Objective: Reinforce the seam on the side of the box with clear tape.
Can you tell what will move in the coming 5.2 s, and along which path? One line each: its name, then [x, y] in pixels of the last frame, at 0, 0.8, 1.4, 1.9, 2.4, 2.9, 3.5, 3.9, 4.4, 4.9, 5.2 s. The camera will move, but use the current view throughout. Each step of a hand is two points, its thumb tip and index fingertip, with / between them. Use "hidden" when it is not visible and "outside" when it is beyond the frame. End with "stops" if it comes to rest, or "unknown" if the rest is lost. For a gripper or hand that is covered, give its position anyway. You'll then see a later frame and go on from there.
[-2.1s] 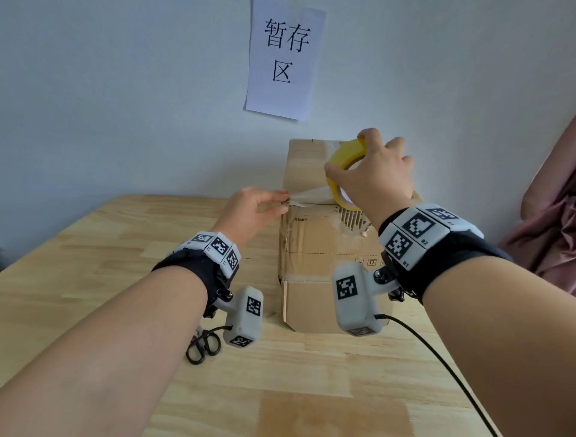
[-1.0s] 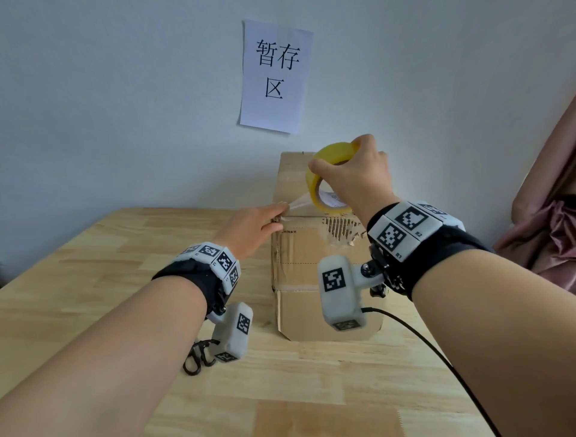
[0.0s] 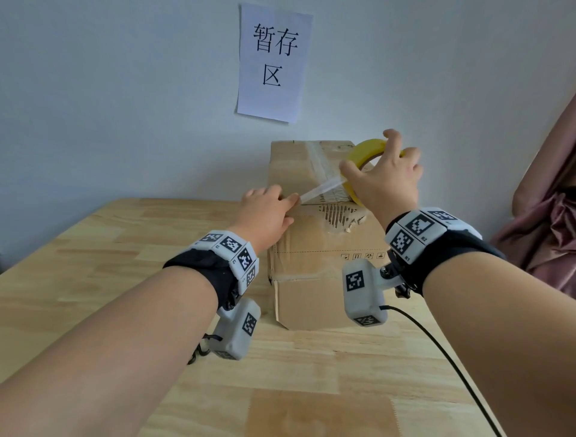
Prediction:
cardboard box: [328, 234] [327, 234] [309, 244] [306, 248] [311, 251] stops
yellowish roll of clear tape: [367, 171] [372, 173] [356, 180] [347, 180] [357, 180] [356, 180] [356, 181] [355, 182] [379, 181] stops
left hand: [294, 213]/[298, 189] [290, 214]/[289, 188] [277, 216]/[275, 195] [281, 230]/[278, 199] [285, 234]/[280, 199] [306, 239]/[301, 201] [317, 229]/[313, 203] [317, 230]/[311, 200] [328, 236]/[322, 205] [299, 224]/[282, 212] [302, 228]/[281, 195]
right hand: [345, 163]/[382, 137] [346, 164]/[398, 153] [324, 166]/[386, 162] [319, 171]/[371, 147] [331, 189]/[375, 142] [332, 170]/[366, 145] [332, 175]/[368, 144] [331, 168]/[378, 148] [349, 190]/[393, 146] [349, 183]/[382, 148] [348, 186]/[383, 148]

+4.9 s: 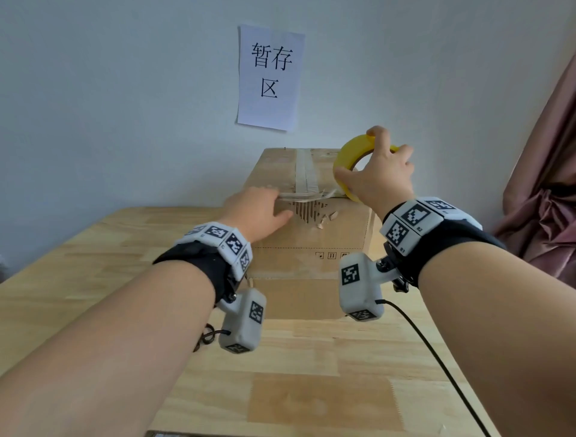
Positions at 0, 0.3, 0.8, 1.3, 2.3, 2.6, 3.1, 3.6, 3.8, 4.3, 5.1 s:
cardboard box: [308, 234] [308, 234] [306, 232] [308, 233] [303, 233] [296, 231] stops
yellowish roll of clear tape: [363, 168] [366, 166] [367, 163] [384, 154] [391, 168] [375, 169] [395, 171] [400, 176] [401, 185] [403, 168] [414, 203]
left hand: [295, 208]/[279, 199] [297, 212]/[279, 185] [330, 211]/[324, 182] [328, 214]/[328, 184] [327, 204]/[326, 196] [316, 200]/[326, 185] [327, 206]/[330, 189] [341, 221]/[345, 188] [346, 220]/[342, 194] [347, 214]/[344, 185] [354, 222]/[354, 191]
right hand: [339, 168]/[367, 137] [337, 171]/[367, 137] [340, 158]/[381, 132] [358, 166]/[397, 125] [349, 159]/[386, 139] [341, 159]/[387, 145] [360, 177]/[402, 141] [362, 183]/[406, 150] [364, 176]/[408, 158] [360, 164]/[399, 132] [376, 193]/[413, 173]

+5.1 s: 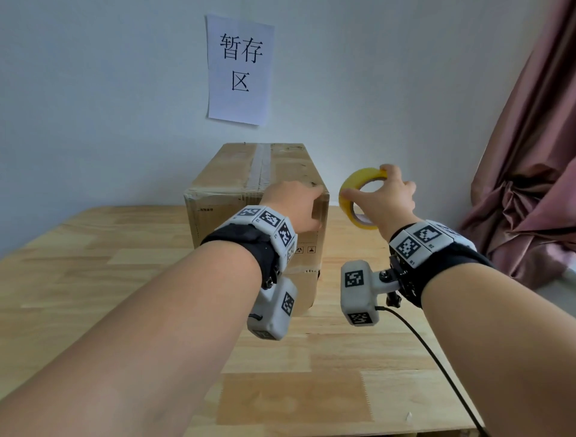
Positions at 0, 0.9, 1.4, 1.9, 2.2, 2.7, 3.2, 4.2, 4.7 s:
cardboard box: [259, 227] [254, 229] [257, 228] [268, 228] [279, 231] [286, 228] [285, 226] [300, 223] [305, 214]
yellowish roll of clear tape: [366, 198] [323, 242] stops
left hand: [321, 218]/[321, 187] [247, 207]/[247, 181] [233, 207]/[236, 184] [239, 196]/[257, 182] [270, 217]/[285, 186] [282, 210]/[298, 186] [268, 210]/[276, 185] [249, 211]/[250, 208] [230, 171]/[238, 201]
right hand: [342, 188]/[378, 167] [298, 210]/[294, 188] [300, 201]/[293, 184] [291, 230]/[295, 189] [302, 192]/[300, 202] [333, 209]/[318, 191] [313, 206]/[305, 185] [320, 208]/[308, 191] [292, 209]/[298, 174]

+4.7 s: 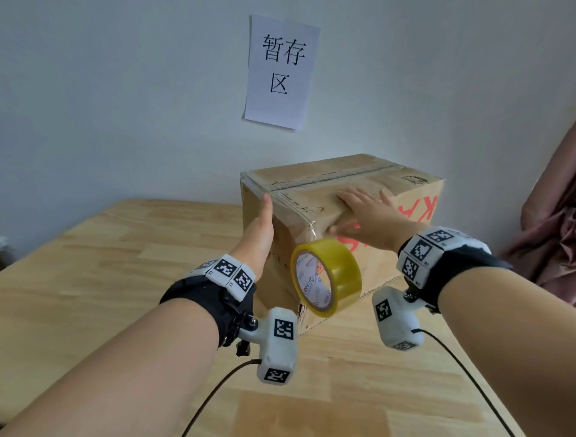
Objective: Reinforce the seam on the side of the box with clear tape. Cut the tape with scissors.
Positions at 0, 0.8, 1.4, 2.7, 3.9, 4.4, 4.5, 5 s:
cardboard box: [337, 230] [384, 242] [379, 239] stops
yellowish roll of clear tape: [326, 276] [326, 276] [240, 252] [244, 280] [224, 298] [229, 294] [229, 294] [234, 292]
black-handled scissors: [189, 343] [189, 343] [189, 343] hidden [185, 328] [189, 316] [197, 296] [230, 198]
left hand: [267, 187]/[270, 213] [257, 193]/[251, 214] [251, 215]/[240, 223] [250, 244]/[239, 235] [194, 356]/[177, 344] [180, 306]/[177, 323] [178, 290]/[183, 308] [201, 224]/[210, 235]
right hand: [327, 229]/[336, 190] [276, 210]/[313, 194] [252, 206]/[259, 184] [249, 230]/[261, 187] [213, 278]/[209, 277] [229, 268]/[223, 259] [231, 261]/[227, 249] [226, 222]/[230, 229]

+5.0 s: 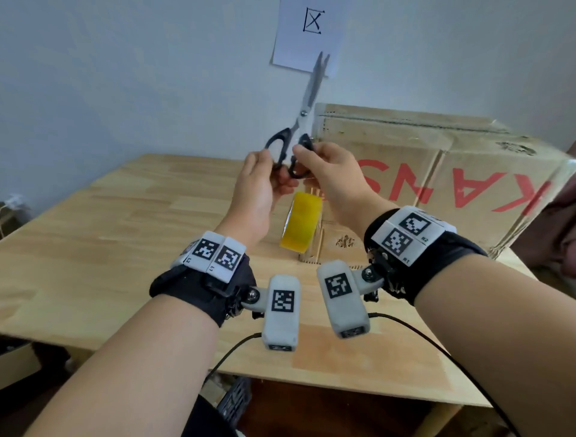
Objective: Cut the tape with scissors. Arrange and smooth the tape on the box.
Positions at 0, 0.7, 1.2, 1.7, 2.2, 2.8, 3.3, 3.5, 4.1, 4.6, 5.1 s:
cardboard box: [432, 187] [432, 187] [432, 187] [432, 187] [432, 187] [432, 187] [432, 187] [432, 187] [432, 187] [428, 193] [409, 198]
yellowish roll of clear tape: [301, 222] [301, 223] [301, 222] [308, 225] [306, 226] [259, 253] [204, 258] [179, 265] [185, 267] [191, 269] [191, 269]
black-handled scissors: [301, 122] [362, 144] [410, 206] [378, 197] [356, 187] [308, 213] [259, 262] [253, 263] [260, 272] stops
left hand: [266, 152]/[277, 162] [314, 174]/[298, 174] [300, 187]/[306, 190] [299, 185]/[301, 190] [301, 185]/[302, 195] [259, 218]/[257, 224] [220, 245]/[216, 247] [212, 258]/[206, 242] [276, 206]/[264, 196] [328, 203]/[320, 186] [373, 241]/[382, 231]
right hand: [295, 148]/[298, 158] [373, 157]/[361, 160] [380, 217]/[376, 212] [365, 206]/[362, 211] [342, 200]/[347, 202] [293, 222]/[306, 229] [270, 266]/[281, 267] [260, 273]/[271, 276] [298, 196]/[295, 199] [353, 180]/[366, 133] [372, 154]/[394, 152]

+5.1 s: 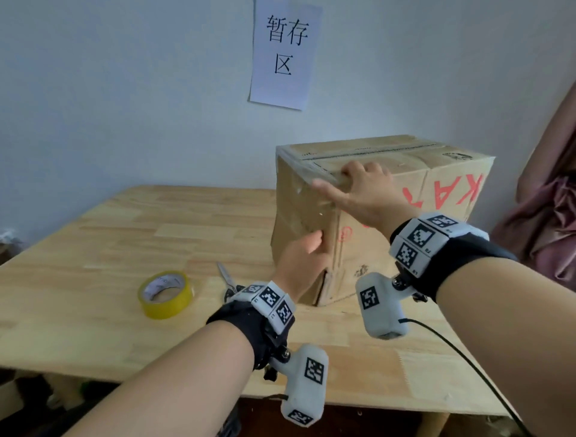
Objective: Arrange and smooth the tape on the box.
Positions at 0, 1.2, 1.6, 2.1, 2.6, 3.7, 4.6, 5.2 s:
cardboard box: [373, 216] [329, 217] [350, 218] [357, 218] [354, 219] [356, 217] [355, 218] [350, 221]
left hand: [326, 256]/[336, 248] [301, 203]/[301, 153] [302, 193]/[300, 155] [311, 196]/[303, 166] [302, 182]/[307, 172] [307, 180]/[313, 170] [316, 192]/[312, 174] [329, 167]/[309, 157]
right hand: [312, 181]/[342, 177] [369, 195]/[350, 178] [435, 196]/[424, 171] [336, 185]/[339, 171] [326, 180]/[325, 173] [326, 184]/[314, 177] [331, 176]/[335, 178] [357, 213]/[368, 178]

